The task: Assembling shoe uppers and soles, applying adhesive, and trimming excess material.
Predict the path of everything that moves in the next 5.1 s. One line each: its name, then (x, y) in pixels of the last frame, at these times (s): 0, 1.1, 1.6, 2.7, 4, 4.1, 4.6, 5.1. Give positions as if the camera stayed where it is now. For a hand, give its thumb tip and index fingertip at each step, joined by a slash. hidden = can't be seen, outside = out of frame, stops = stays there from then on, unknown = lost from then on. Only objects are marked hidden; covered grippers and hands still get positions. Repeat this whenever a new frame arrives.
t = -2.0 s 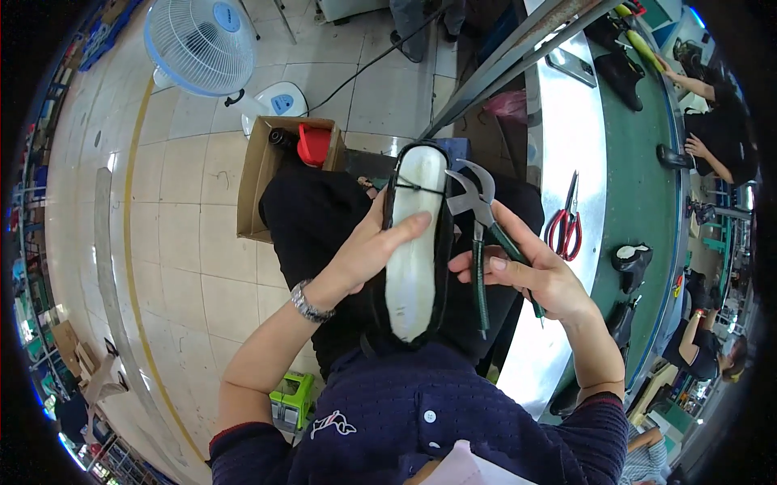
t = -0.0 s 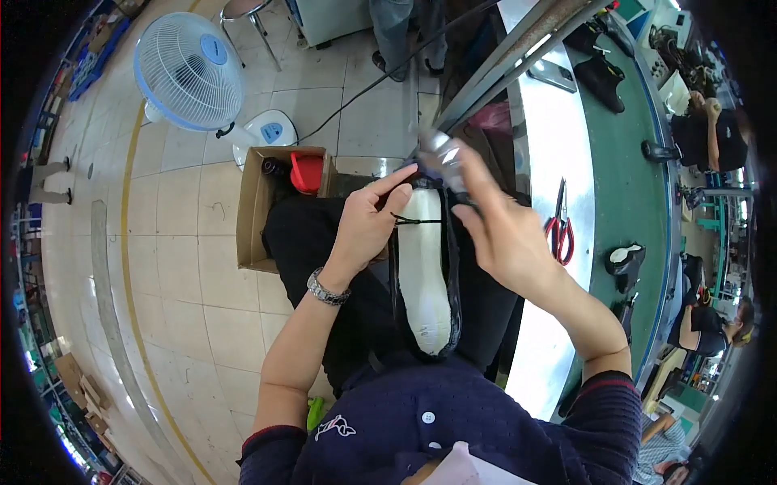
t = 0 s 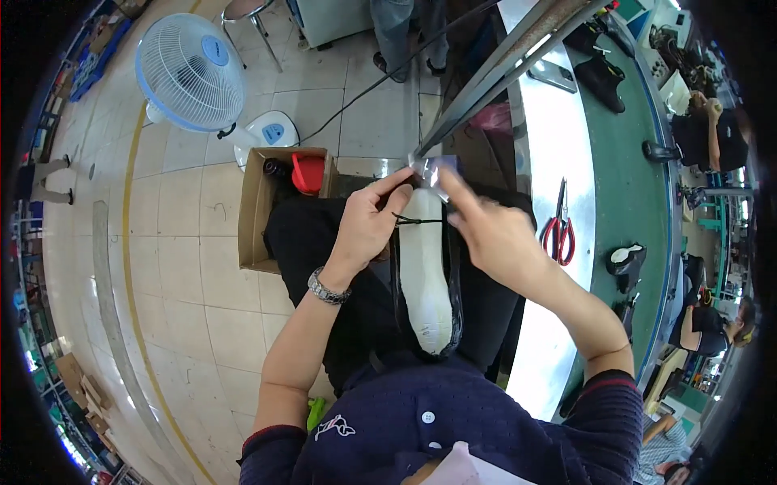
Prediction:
black ankle boot on a last with white insole: (426, 267) (399, 259) (406, 269) (405, 262) (427, 256) (453, 245) (470, 186) (469, 185)
green-handled lasting pliers: (442, 188) (550, 160) (550, 160) (550, 160) (550, 160) (550, 160) (550, 160) (547, 148)
red-handled scissors: (560, 228) (560, 228) (565, 260) (466, 304) (565, 298) stops
left hand: (407, 190)/(410, 173) (386, 268)/(381, 252) (368, 274)/(364, 273) (395, 235)/(364, 196) (309, 195)/(274, 173) (387, 189)/(360, 145) (462, 158)/(470, 144) (491, 158)/(490, 137)
right hand: (457, 219)/(445, 159) (549, 177)/(567, 165) (553, 254)/(553, 253) (450, 316)/(454, 333) (447, 315)/(456, 272) (497, 285)/(509, 256) (538, 191)/(552, 180) (529, 157)/(554, 148)

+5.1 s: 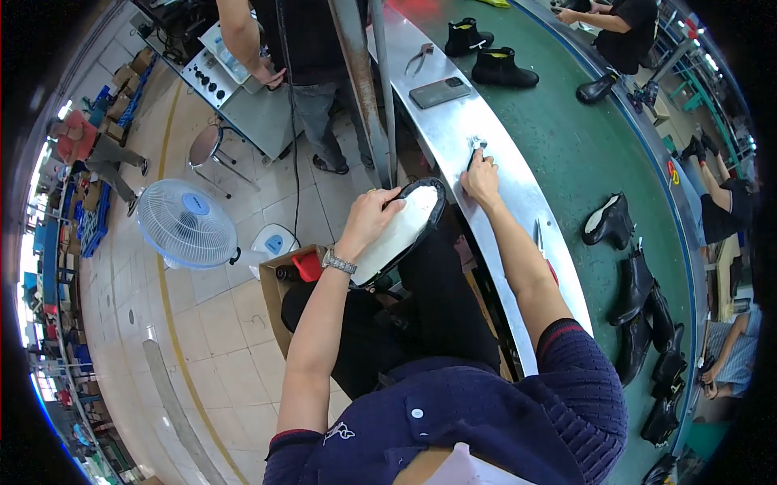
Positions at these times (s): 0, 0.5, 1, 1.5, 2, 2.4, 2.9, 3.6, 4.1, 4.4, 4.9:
black ankle boot on a last with white insole: (398, 230) (399, 231) (396, 234) (404, 239) (397, 235) (405, 237) (408, 243) (397, 253) (402, 241) stops
green-handled lasting pliers: (476, 155) (495, 225) (439, 230) (444, 217) (457, 209) (446, 229) (451, 230) (427, 200) (458, 240) (456, 220) (440, 175)
left hand: (403, 203)/(399, 187) (399, 190)/(391, 192) (386, 205)/(395, 193) (402, 194)/(402, 192) (432, 248)/(390, 195) (425, 249)/(400, 210) (431, 258)/(410, 219) (426, 257)/(408, 228) (438, 249)/(409, 195) (439, 253)/(419, 199) (435, 251)/(412, 215)
right hand: (464, 172)/(483, 151) (490, 220)/(484, 210) (436, 225)/(423, 215) (437, 218)/(429, 207) (447, 220)/(430, 195) (447, 243)/(441, 210) (471, 244)/(451, 215) (437, 226)/(425, 180) (454, 231)/(449, 219) (467, 232)/(457, 202) (440, 205)/(437, 164)

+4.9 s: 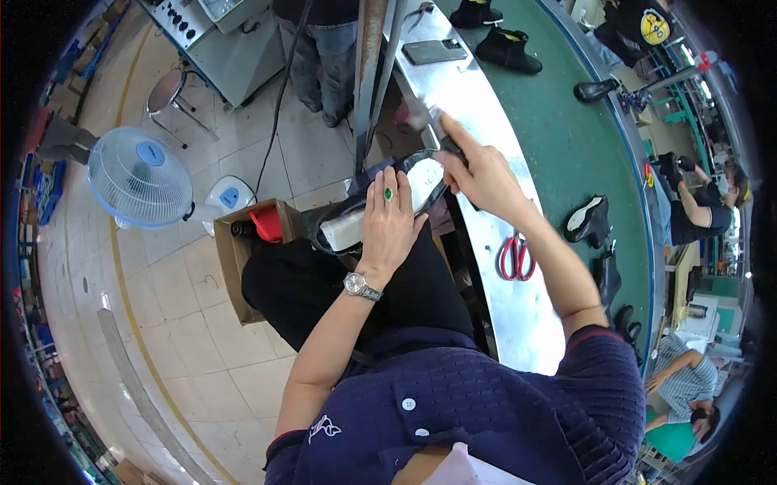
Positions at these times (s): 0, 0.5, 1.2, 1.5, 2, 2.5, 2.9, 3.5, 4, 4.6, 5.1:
black ankle boot on a last with white insole: (382, 204) (383, 208) (395, 204) (386, 203) (387, 200) (387, 192) (389, 198) (383, 189) (370, 219) (346, 266) (355, 280)
green-handled lasting pliers: (439, 133) (432, 177) (419, 222) (422, 201) (388, 195) (372, 176) (361, 213) (355, 212) (383, 166) (359, 279) (373, 301)
left hand: (419, 215)/(401, 173) (425, 214)/(406, 179) (376, 215)/(360, 175) (372, 227)/(366, 194) (375, 227)/(368, 198) (358, 234)/(346, 195) (365, 246)/(349, 210) (357, 240)/(309, 194) (357, 256)/(331, 214) (322, 286)/(330, 284) (344, 300)/(334, 268)
right hand: (435, 166)/(437, 121) (440, 195)/(431, 153) (416, 241)/(407, 209) (434, 221)/(413, 174) (411, 215)/(382, 169) (398, 213)/(377, 162) (390, 240)/(359, 192) (372, 234)/(349, 184) (398, 182)/(397, 168) (384, 295)/(352, 265) (398, 312)/(358, 288)

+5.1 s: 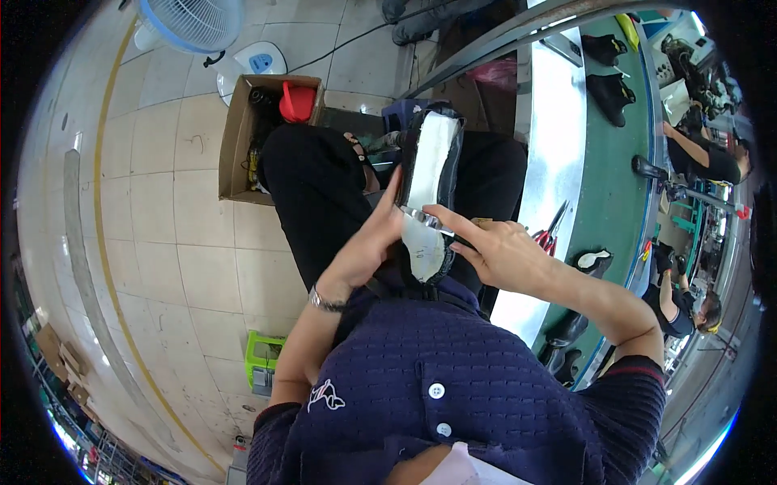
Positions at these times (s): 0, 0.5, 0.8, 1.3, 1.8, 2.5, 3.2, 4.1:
green-handled lasting pliers: (439, 227) (455, 207) (440, 119) (447, 134) (440, 155) (447, 220) (405, 218) (431, 242)
left hand: (410, 213)/(403, 173) (427, 170)/(421, 144) (427, 170)/(422, 143) (426, 176)/(414, 143) (425, 198)/(405, 153) (394, 195)/(403, 170) (410, 223)/(403, 181) (389, 204)/(392, 175)
right hand: (459, 250)/(432, 206) (481, 232)/(448, 184) (468, 153)/(431, 107) (460, 173)/(443, 118) (467, 193)/(440, 142) (475, 225)/(409, 226) (452, 224)/(394, 186) (478, 237)/(414, 223)

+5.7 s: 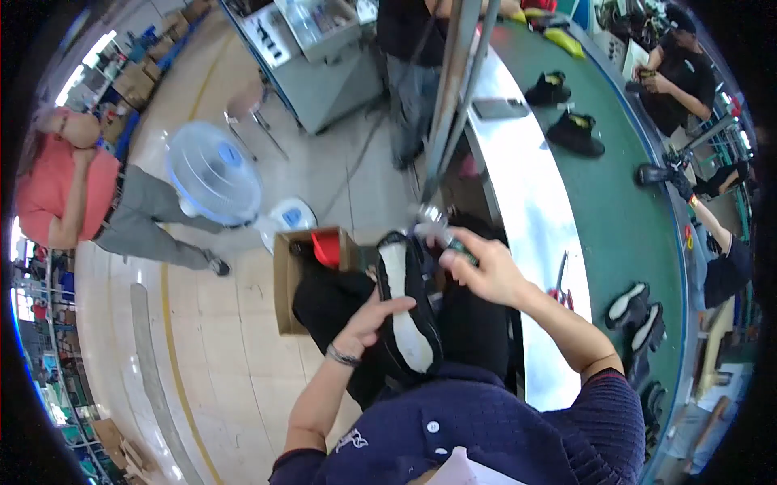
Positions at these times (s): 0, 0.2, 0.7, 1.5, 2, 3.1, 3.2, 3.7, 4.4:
black ankle boot on a last with white insole: (407, 306) (409, 264) (423, 326) (423, 324) (422, 320) (432, 323) (433, 323) (424, 306) (423, 314)
green-handled lasting pliers: (447, 239) (474, 269) (461, 344) (455, 339) (453, 329) (540, 266) stops
left hand: (412, 304)/(406, 277) (425, 323)/(388, 245) (409, 350)/(408, 290) (430, 302)/(427, 300) (426, 289)/(428, 293) (436, 309)/(429, 297) (438, 309)/(430, 297) (428, 289)/(425, 283) (422, 292)/(419, 289)
right hand: (447, 253)/(435, 238) (469, 270)/(461, 268) (453, 338)/(458, 358) (443, 346)/(471, 360) (443, 336)/(476, 341) (432, 297)/(434, 289) (430, 301)/(436, 294) (419, 274)/(429, 275) (441, 347)/(437, 308)

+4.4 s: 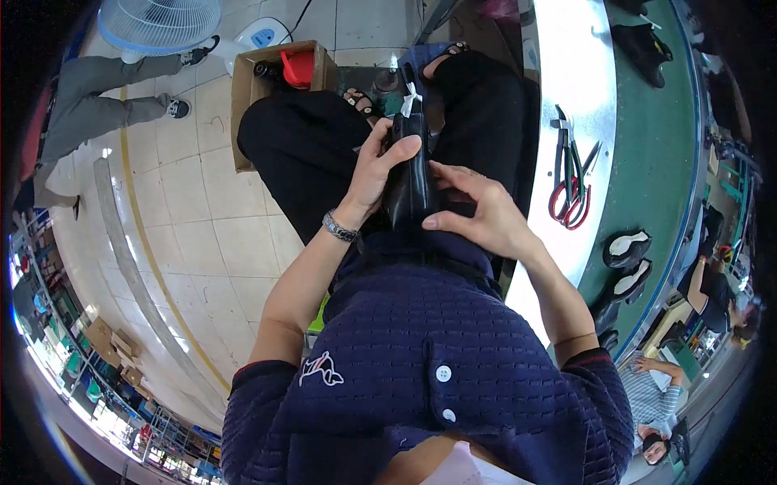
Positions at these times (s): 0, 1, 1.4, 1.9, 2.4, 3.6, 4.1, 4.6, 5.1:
black ankle boot on a last with white insole: (410, 170) (412, 181) (491, 201) (514, 149) (516, 149) (654, 218) (652, 240) stops
black ankle boot on a last with white pull tab: (642, 52) (642, 52) (642, 52) (642, 52) (642, 52) (642, 52) (642, 52) (654, 73) (554, 91)
left hand: (415, 139)/(410, 134) (383, 91)/(416, 106) (470, 99)/(509, 148) (473, 111)/(464, 44) (524, 100)/(493, 49) (535, 188)/(558, 155) (514, 157)/(526, 136) (466, 143)/(470, 119) (497, 146)/(505, 2)
right hand: (429, 223)/(432, 166) (469, 176)/(457, 164) (506, 173)/(437, 168) (525, 156)/(457, 156) (524, 174)/(470, 163) (658, 229)/(644, 197) (650, 74)/(657, 79) (685, 77)/(684, 81) (672, 34)/(654, 17)

